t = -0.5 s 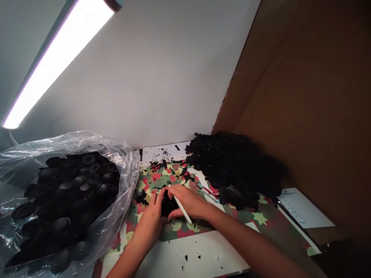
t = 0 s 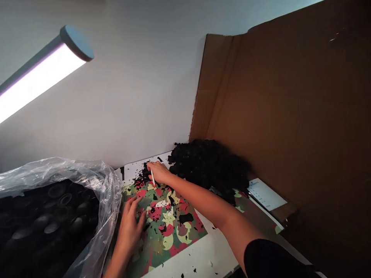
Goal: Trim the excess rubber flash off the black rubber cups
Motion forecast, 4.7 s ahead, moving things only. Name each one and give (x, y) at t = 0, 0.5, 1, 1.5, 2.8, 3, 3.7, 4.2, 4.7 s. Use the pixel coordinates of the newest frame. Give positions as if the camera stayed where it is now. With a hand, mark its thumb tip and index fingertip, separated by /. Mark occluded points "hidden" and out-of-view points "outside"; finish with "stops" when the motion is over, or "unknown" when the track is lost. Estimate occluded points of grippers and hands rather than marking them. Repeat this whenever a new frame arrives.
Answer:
white trimming tool: (152, 176) (184, 173) (167, 222) (181, 200) (178, 201) (178, 205) (181, 196) (179, 207) (177, 213)
black rubber sheet of molded cups: hidden (177, 169) (158, 187) (150, 200) (154, 219) (155, 220) (149, 211) stops
left hand: (142, 208)/(143, 197) (148, 207)/(149, 200) (139, 200)/(143, 193) (142, 211)/(141, 202) (153, 208)/(147, 210) (156, 209)/(149, 211) (137, 204)/(132, 206) (147, 208)/(136, 193) (150, 210)/(137, 193)
right hand: (150, 177)/(149, 171) (181, 165)/(184, 166) (147, 210)/(155, 213) (168, 190)/(170, 193) (157, 201)/(162, 206) (157, 203)/(162, 208) (172, 191)/(174, 195) (156, 208)/(160, 212) (155, 211)/(159, 216)

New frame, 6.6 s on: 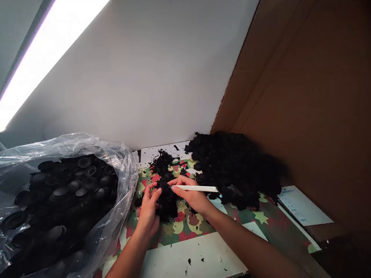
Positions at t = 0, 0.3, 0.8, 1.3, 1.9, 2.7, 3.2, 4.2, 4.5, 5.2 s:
white trimming tool: (195, 188) (194, 194) (192, 201) (211, 184) (188, 200) (185, 199) (188, 205) (187, 191) (198, 190) (176, 194)
black rubber sheet of molded cups: (166, 201) (166, 202) (166, 201) (162, 199) (164, 203) (165, 199) (163, 204) (168, 203) (167, 200) (169, 211)
left hand: (162, 186)/(159, 186) (165, 187)/(157, 185) (168, 190)/(154, 179) (146, 188)/(145, 181) (162, 189)/(156, 184) (157, 189)/(151, 189) (156, 183)/(156, 181) (159, 189)/(152, 186) (156, 183)/(150, 181) (145, 182)/(150, 183)
right hand: (171, 187)/(179, 192) (171, 189)/(177, 195) (173, 188)/(171, 191) (191, 181)/(194, 187) (168, 188)/(169, 194) (174, 180)/(170, 185) (169, 187)/(170, 196) (174, 180)/(172, 185) (177, 178)/(177, 183) (174, 171)/(175, 176)

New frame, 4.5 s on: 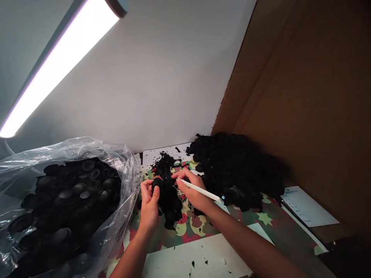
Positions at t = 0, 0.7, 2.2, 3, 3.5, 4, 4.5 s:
white trimming tool: (201, 191) (179, 195) (167, 191) (172, 198) (170, 213) (170, 220) (183, 192)
black rubber sheet of molded cups: (169, 202) (172, 212) (171, 206) (172, 208) (171, 208) (165, 204) (170, 205)
left hand: (159, 184)/(152, 182) (148, 184)/(153, 184) (167, 187)/(169, 182) (170, 195)/(175, 185) (173, 195)/(172, 198) (156, 181)/(157, 185) (167, 192)/(164, 189)
right hand: (179, 179)/(179, 184) (176, 173)/(177, 177) (167, 189)/(170, 189) (174, 191)/(180, 200) (171, 202)/(181, 207) (169, 205)/(177, 213) (178, 183)/(170, 183)

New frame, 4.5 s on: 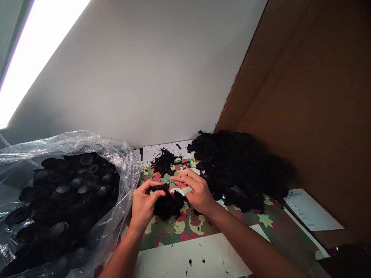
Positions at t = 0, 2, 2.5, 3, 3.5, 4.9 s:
white trimming tool: (182, 191) (173, 209) (168, 201) (164, 206) (172, 217) (171, 205)
black rubber sheet of molded cups: (169, 205) (167, 197) (169, 202) (172, 205) (172, 205) (176, 210)
left hand: (166, 190)/(163, 187) (162, 185)/(163, 180) (167, 201)/(161, 176) (159, 199)/(169, 183) (164, 203)/(169, 206) unknown
right hand: (178, 182)/(169, 181) (165, 195)/(165, 201) (167, 194)/(157, 184) (168, 191)/(168, 194) (172, 197)/(176, 204) (170, 192)/(171, 199)

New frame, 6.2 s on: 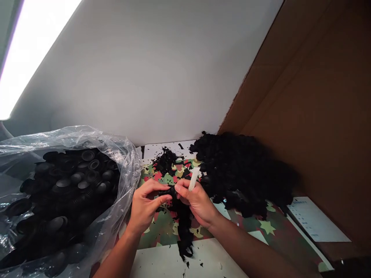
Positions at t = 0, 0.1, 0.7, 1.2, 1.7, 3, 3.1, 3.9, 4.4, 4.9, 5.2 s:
white trimming tool: (194, 178) (193, 179) (208, 208) (207, 211) (199, 208) (212, 197) (211, 204) (205, 210) (204, 215) (206, 213) (209, 196)
left hand: (172, 195)/(169, 190) (171, 194)/(168, 192) (171, 194)/(169, 194) (172, 195)/(170, 195) (171, 193)/(169, 192) (170, 194)/(167, 186) (171, 194)/(168, 189) (169, 192)/(167, 194) (169, 192)/(168, 194) (171, 192)/(168, 193) (162, 186)/(164, 183)
right hand: (174, 185)/(179, 196) (176, 183)/(177, 195) (179, 196)/(182, 200) (179, 199)/(178, 204) (182, 184)/(177, 188) (183, 185)/(186, 191) (181, 192)/(182, 198) (178, 197)/(179, 204) (177, 198)/(175, 203) (183, 188)/(180, 194) (186, 179)/(186, 185)

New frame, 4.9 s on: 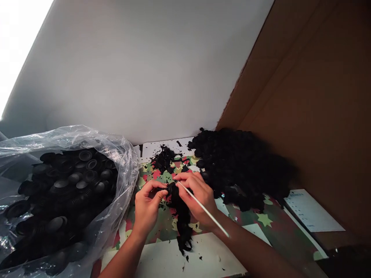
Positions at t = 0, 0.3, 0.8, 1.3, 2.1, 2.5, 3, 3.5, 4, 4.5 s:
white trimming tool: (203, 208) (206, 192) (200, 198) (192, 208) (187, 210) (181, 210) (189, 209) (179, 202) (183, 195) (177, 185)
black rubber sheet of molded cups: (183, 214) (183, 214) (184, 212) (183, 214) (172, 204) (168, 203) (170, 204) (175, 199) (174, 195) (185, 201)
black rubber cup: hidden hidden hidden hidden (164, 196) (161, 192) (161, 193) (156, 168) (159, 176) (160, 181)
left hand: (168, 189)/(166, 190) (159, 184)/(162, 181) (104, 189)/(112, 182) (167, 211)/(166, 214) (165, 201)/(169, 189) (155, 199)/(168, 184) (165, 193)/(165, 194) (156, 162)/(156, 164) (159, 175)/(160, 172) (162, 181)/(164, 177)
right hand: (180, 185)/(177, 191) (184, 176)/(184, 182) (179, 183)/(186, 194) (178, 203)/(186, 199) (163, 199)/(160, 187) (162, 199)/(167, 198) (166, 194)/(174, 201) (171, 183)/(173, 190) (167, 173)/(162, 174) (175, 169)/(173, 173)

